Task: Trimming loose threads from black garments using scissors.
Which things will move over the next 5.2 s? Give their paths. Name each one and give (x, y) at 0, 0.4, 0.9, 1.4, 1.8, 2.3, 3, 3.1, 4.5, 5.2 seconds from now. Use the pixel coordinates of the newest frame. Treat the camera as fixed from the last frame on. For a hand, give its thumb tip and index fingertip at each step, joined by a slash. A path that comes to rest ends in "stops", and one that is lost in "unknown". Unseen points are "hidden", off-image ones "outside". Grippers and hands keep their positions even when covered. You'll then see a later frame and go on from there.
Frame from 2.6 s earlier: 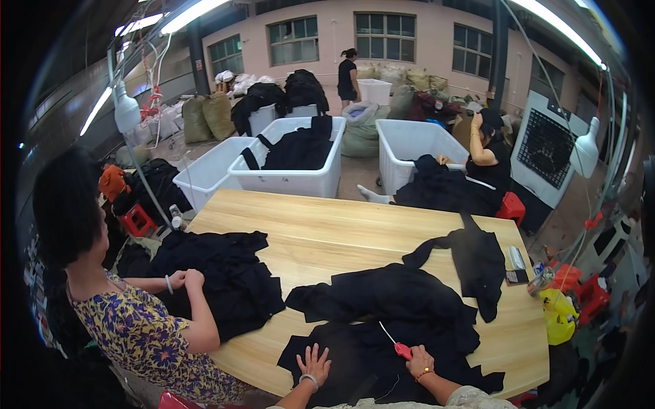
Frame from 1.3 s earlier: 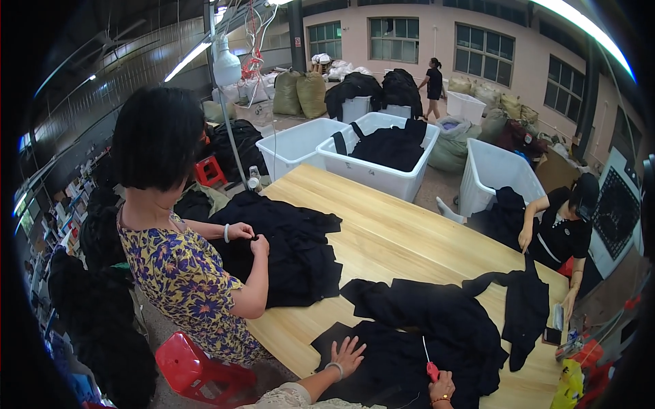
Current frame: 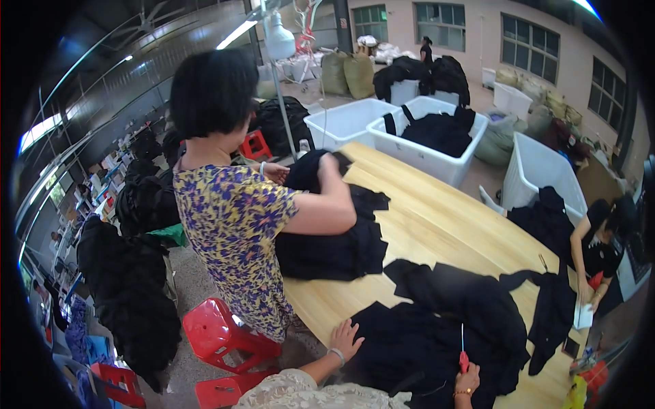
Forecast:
left hand: (363, 340)/(358, 325) (358, 335)/(357, 320) (362, 338)/(360, 323) (353, 336)/(353, 321) (354, 334)/(354, 319) (358, 338)/(357, 322) (365, 333)/(364, 319) (365, 334)/(364, 319) (369, 328)/(368, 314) (361, 332)/(360, 317)
right hand: (463, 370)/(468, 365) (462, 372)/(468, 365) (465, 373)/(471, 368) (458, 371)/(464, 364) (460, 369)/(466, 365) (463, 373)/(469, 367) (464, 372)/(472, 362) (464, 371)/(472, 361) (469, 364)/(476, 350) (461, 367)/(470, 359)

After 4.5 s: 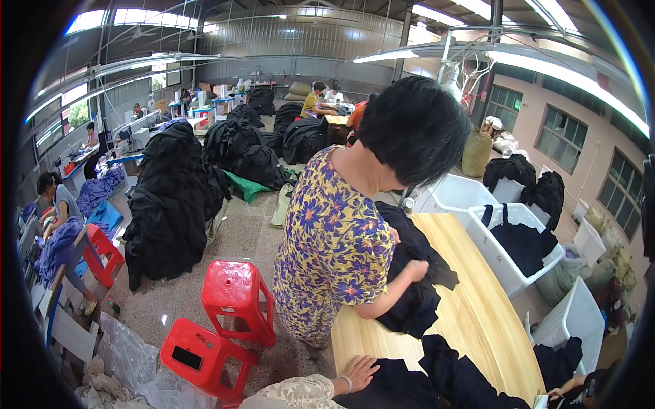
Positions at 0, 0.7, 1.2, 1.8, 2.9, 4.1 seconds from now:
black garment: (399, 389) (399, 389) (399, 389) (399, 389) outside outside
left hand: (372, 377)/(379, 366) (363, 376)/(372, 364) (358, 377)/(368, 365) (352, 404)/(365, 390) outside outside/(393, 405)

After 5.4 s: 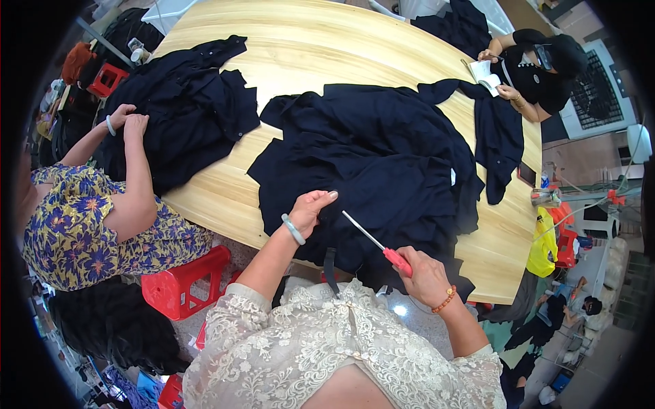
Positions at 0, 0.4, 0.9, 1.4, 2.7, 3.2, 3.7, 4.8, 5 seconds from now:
red-handled tool with metal shaft: (390, 254) (390, 250) (396, 233) (391, 220) (360, 242) (438, 205) (475, 165) (484, 174) (450, 198)
black garment: (374, 199) (375, 199) (373, 192) (372, 194) (351, 184) (338, 206) (410, 83) (386, 116) (386, 116)
left hand: (335, 198)/(334, 197) (335, 205)/(334, 202) (333, 177)/(331, 179) (328, 185)/(322, 189) (331, 140)/(322, 161) (341, 165)/(320, 196) (320, 23)/(300, 14) (283, 115)/(282, 113) (311, 173)/(306, 163)
right hand: (398, 269)/(401, 257) (402, 265)/(408, 257) (405, 250)/(406, 238) (401, 238)/(406, 230) (394, 248)/(394, 251) (430, 201)/(433, 194) (474, 181)/(481, 178) (477, 197)/(484, 194) (447, 216)/(453, 216)

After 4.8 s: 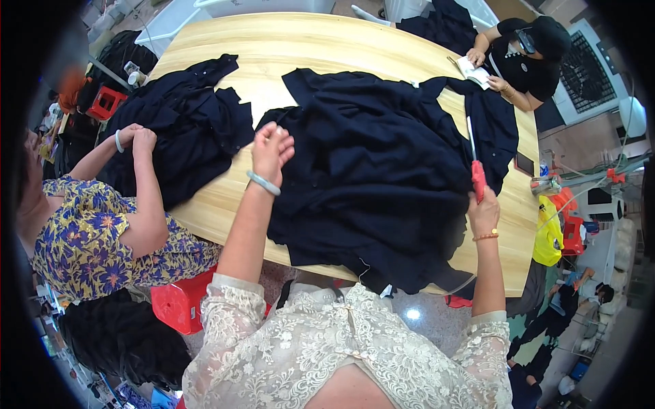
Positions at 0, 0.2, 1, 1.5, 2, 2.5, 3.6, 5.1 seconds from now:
red-handled tool with metal shaft: (477, 169) (446, 196) (388, 220) (397, 254) (399, 261) (392, 241) (368, 188) (374, 276)
black garment: (368, 237) (368, 237) (358, 205) (358, 212) (365, 216) (371, 204) (338, 200) (354, 233)
left hand: (278, 129)/(277, 127) (309, 182)/(304, 173) (326, 235)/(324, 228) (336, 224)/(333, 223) (340, 209)/(337, 211) (338, 202)/(337, 206) (338, 234)/(335, 226) (312, 244)/(307, 240)
right hand: (472, 192)/(479, 188) (445, 214)/(451, 213) (400, 245)/(404, 235) (409, 266)/(413, 252) (407, 275)/(408, 265) (399, 257)/(407, 252) (391, 218)/(388, 207) (385, 290)/(390, 282)

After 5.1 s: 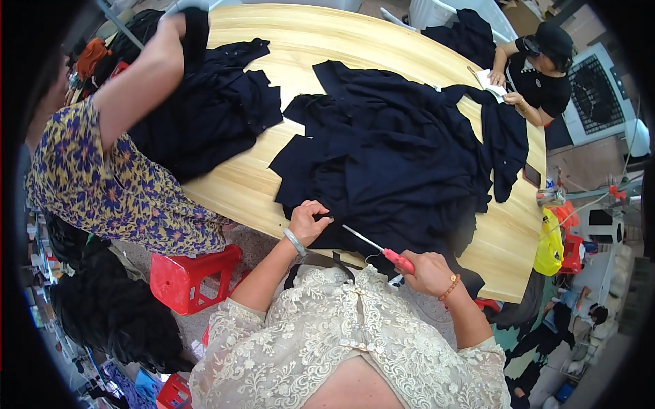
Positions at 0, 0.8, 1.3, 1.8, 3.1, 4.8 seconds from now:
red-handled tool with metal shaft: (390, 255) (378, 205) (404, 245) (371, 243) (403, 194) (422, 230)
black garment: (374, 210) (372, 205) (375, 203) (396, 191) (408, 99) (408, 99)
left hand: (330, 219)/(325, 215) (342, 228)/(340, 227) (340, 215)/(338, 212) (345, 195)/(346, 186) (310, 209)/(304, 205) (364, 190)/(363, 195)
right hand: (400, 270)/(405, 262) (380, 221)/(384, 215) (409, 259)/(413, 248) (384, 256)/(381, 240) (409, 219)/(412, 212) (435, 243)/(435, 234)

